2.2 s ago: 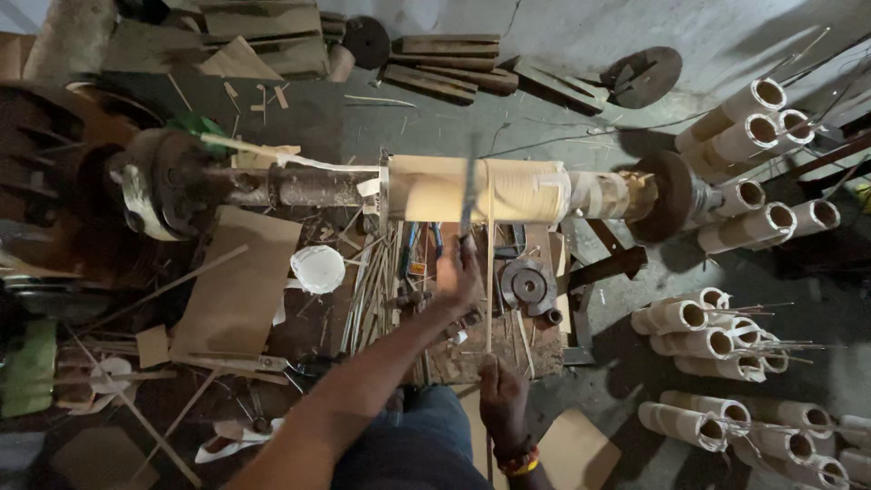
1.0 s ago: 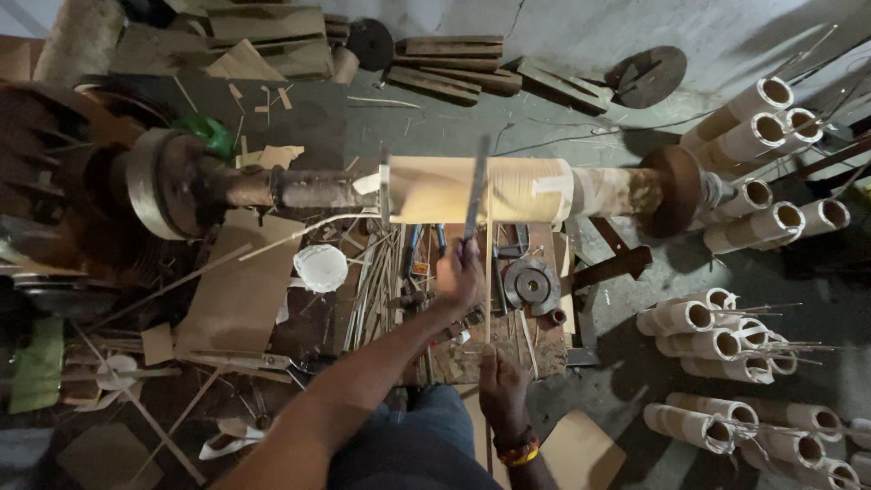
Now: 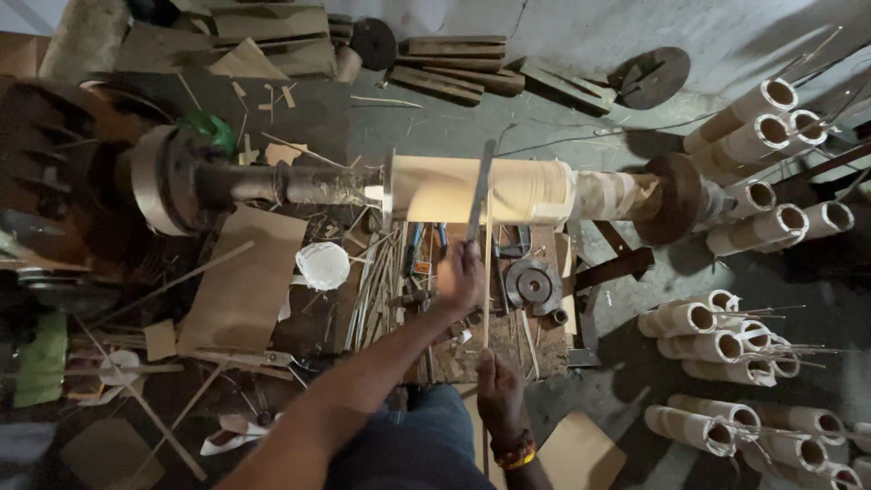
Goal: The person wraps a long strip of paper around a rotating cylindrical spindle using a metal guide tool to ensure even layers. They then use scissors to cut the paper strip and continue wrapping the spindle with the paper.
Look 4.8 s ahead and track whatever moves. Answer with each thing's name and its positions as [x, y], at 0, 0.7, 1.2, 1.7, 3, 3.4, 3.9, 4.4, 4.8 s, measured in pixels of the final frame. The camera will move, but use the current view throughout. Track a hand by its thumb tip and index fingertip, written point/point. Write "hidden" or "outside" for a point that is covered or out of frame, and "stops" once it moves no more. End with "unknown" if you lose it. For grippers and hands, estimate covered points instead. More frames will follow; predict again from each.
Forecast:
flat metal guide bar: [480, 195] [458, 194] [470, 190] [458, 197] [442, 194] [442, 187] [452, 196] [455, 194] [451, 208]
long narrow paper strip: [487, 279] [488, 273] [479, 278] [483, 279] [477, 282] [482, 279] [478, 274] [475, 302] [462, 309]
left hand: [472, 242]/[476, 249] [466, 246]/[472, 255] [474, 241]/[478, 250] [464, 253]/[466, 263] [447, 238]/[454, 242] [448, 246]/[456, 253] [455, 249]/[456, 235] [449, 248]/[452, 257] [458, 253]/[451, 239]
right hand: [488, 353]/[481, 372] [491, 345]/[484, 367] [482, 356]/[477, 376] [487, 355]/[477, 361] [485, 365]/[478, 382] [485, 368]/[475, 376] [482, 336]/[473, 353] [478, 371]/[476, 379] [465, 384]/[463, 388]

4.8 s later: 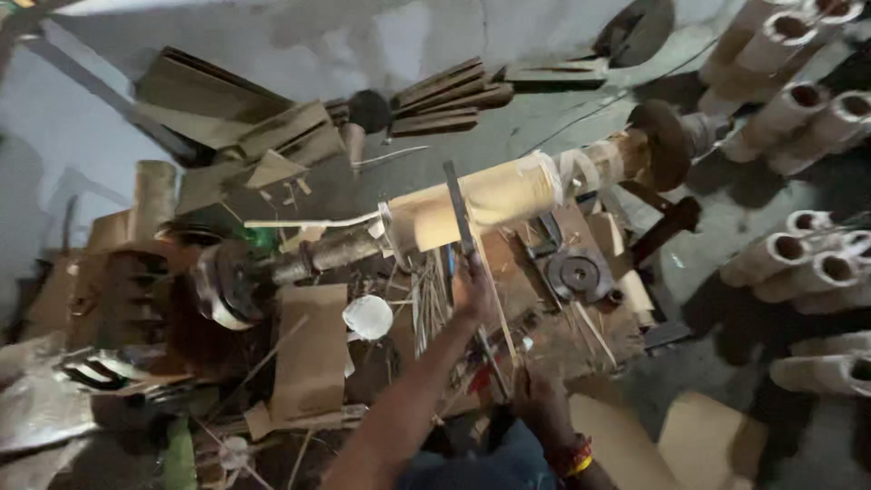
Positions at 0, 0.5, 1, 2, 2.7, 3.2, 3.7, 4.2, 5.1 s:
flat metal guide bar: [459, 212] [455, 202] [437, 212] [458, 202] [445, 208] [437, 215] [456, 218] [445, 213] [432, 216]
long narrow paper strip: [495, 297] [490, 280] [492, 278] [496, 286] [490, 283] [491, 294] [493, 302] stops
left hand: [477, 249]/[468, 239] [470, 248]/[476, 249] [464, 254]/[471, 255] [472, 251]/[479, 247] [460, 250]/[469, 259] [466, 258]/[474, 260] [473, 271]/[481, 275] [462, 261]/[474, 267] [464, 261]/[469, 262]
right hand: [517, 362]/[517, 367] [516, 358]/[520, 373] [515, 353]/[519, 366] [522, 361]/[520, 361] [518, 370]/[520, 378] [519, 373]/[521, 386] [524, 386]/[526, 390] [522, 387]/[525, 395] [521, 390]/[526, 399]

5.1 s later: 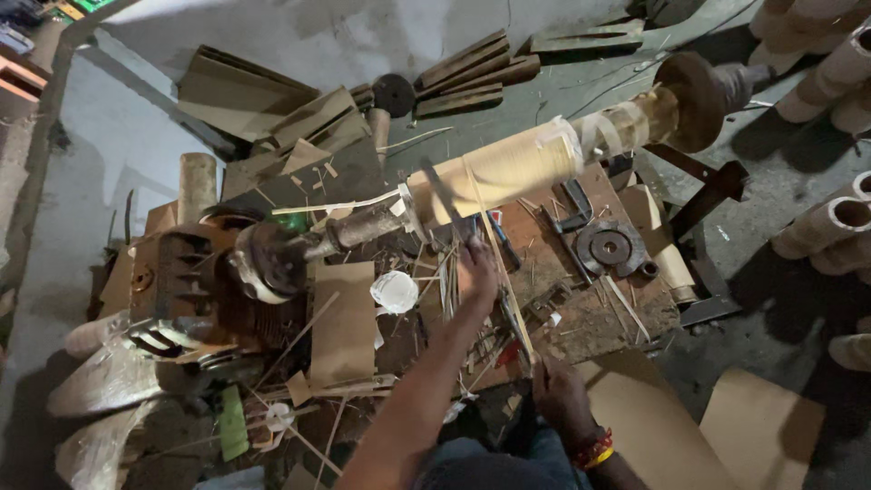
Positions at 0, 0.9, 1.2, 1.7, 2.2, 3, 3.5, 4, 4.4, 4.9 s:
flat metal guide bar: [445, 200] [449, 195] [457, 188] [453, 188] [452, 188] [458, 188] [459, 190] [464, 193] [473, 200] [471, 207]
long narrow paper strip: [505, 279] [495, 275] [489, 260] [497, 265] [491, 248] [493, 262] [499, 284] [494, 257] [509, 289] [527, 275]
left hand: [478, 242]/[484, 243] [469, 235]/[472, 241] [473, 232]/[478, 242] [464, 233]/[476, 241] [474, 238]/[476, 238] [478, 232]/[484, 245] [472, 237]/[475, 232] [483, 238]/[487, 243] [495, 239]/[495, 241] [501, 230]/[502, 228]
right hand: [535, 364]/[540, 373] [523, 348]/[524, 353] [507, 303]/[508, 323] [529, 343]/[531, 355] [515, 312]/[517, 325] [514, 316]/[513, 335] [531, 373]/[532, 385] [515, 308]/[512, 321] [531, 363]/[535, 375] [527, 315]/[537, 333]

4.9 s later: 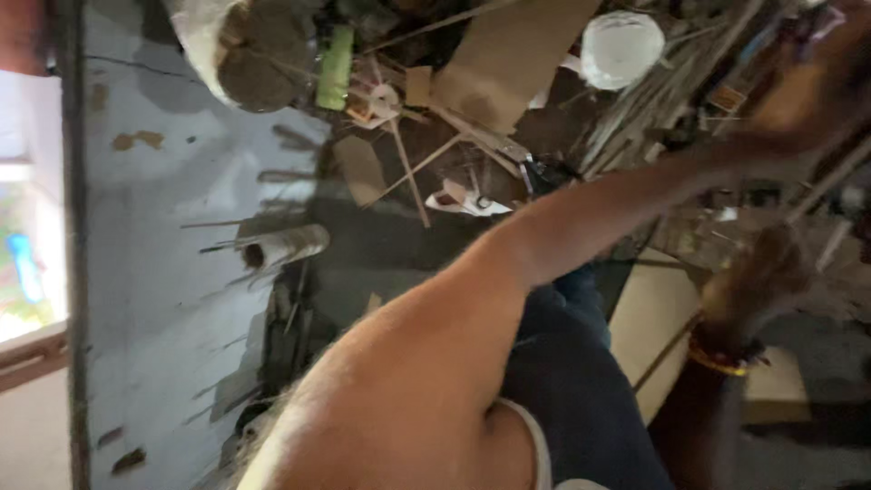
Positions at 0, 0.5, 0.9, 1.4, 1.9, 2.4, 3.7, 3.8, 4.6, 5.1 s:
long narrow paper strip: [830, 184] [822, 135] [843, 95] [849, 93] [826, 105] [818, 104] [792, 112] [806, 101] [808, 100] [815, 87]
left hand: [850, 58]/[843, 53] [837, 44]/[836, 42] [815, 46]/[816, 66] [815, 47]/[820, 48] [822, 37]/[822, 33] [803, 51]/[803, 63] [821, 20]/[828, 20] [816, 17]/[828, 7] [801, 32]/[803, 41] [811, 15]/outside
right hand: [758, 233]/[738, 256] [724, 264]/[699, 278] [760, 211]/[726, 231] [733, 236]/[704, 264] [741, 213]/[721, 222] [737, 215]/[705, 233] [722, 218]/[694, 236] [724, 218]/[692, 238] [730, 214]/[695, 238] [728, 212]/[694, 233]

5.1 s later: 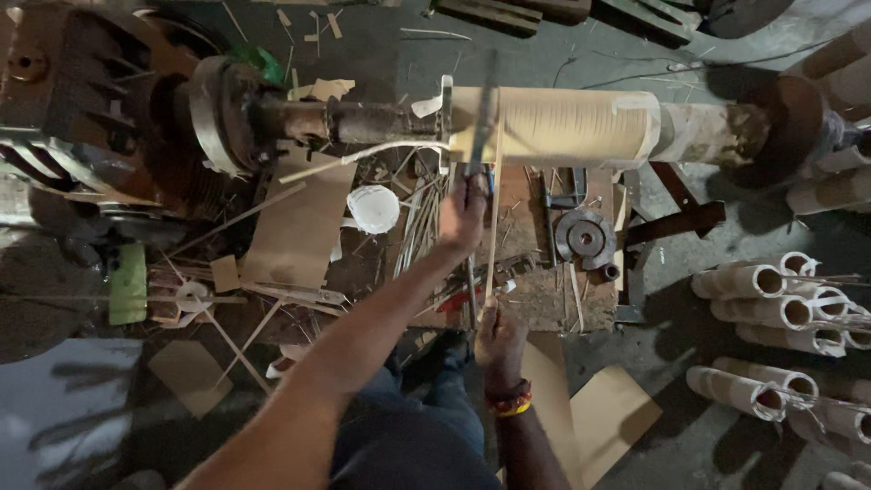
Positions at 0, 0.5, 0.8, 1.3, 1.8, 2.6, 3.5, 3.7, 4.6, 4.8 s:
left hand: [479, 184]/[483, 173] [475, 187]/[478, 189] [479, 192]/[483, 194] [478, 193]/[486, 202] [480, 184]/[489, 194] [475, 196]/[479, 192] [479, 188]/[481, 199] [481, 187]/[481, 197] [473, 191]/[479, 200] [472, 193]/[478, 203]

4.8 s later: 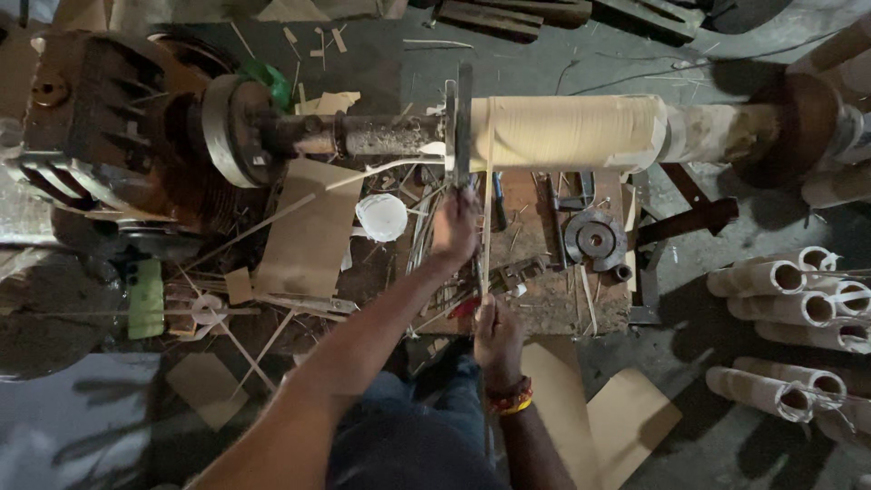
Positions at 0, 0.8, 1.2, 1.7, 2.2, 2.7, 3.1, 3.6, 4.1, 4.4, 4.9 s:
flat metal guide bar: [463, 133] [480, 128] [480, 134] [478, 125] [468, 127] [472, 137] [476, 139] [478, 140] [473, 136] [473, 142] [471, 146]

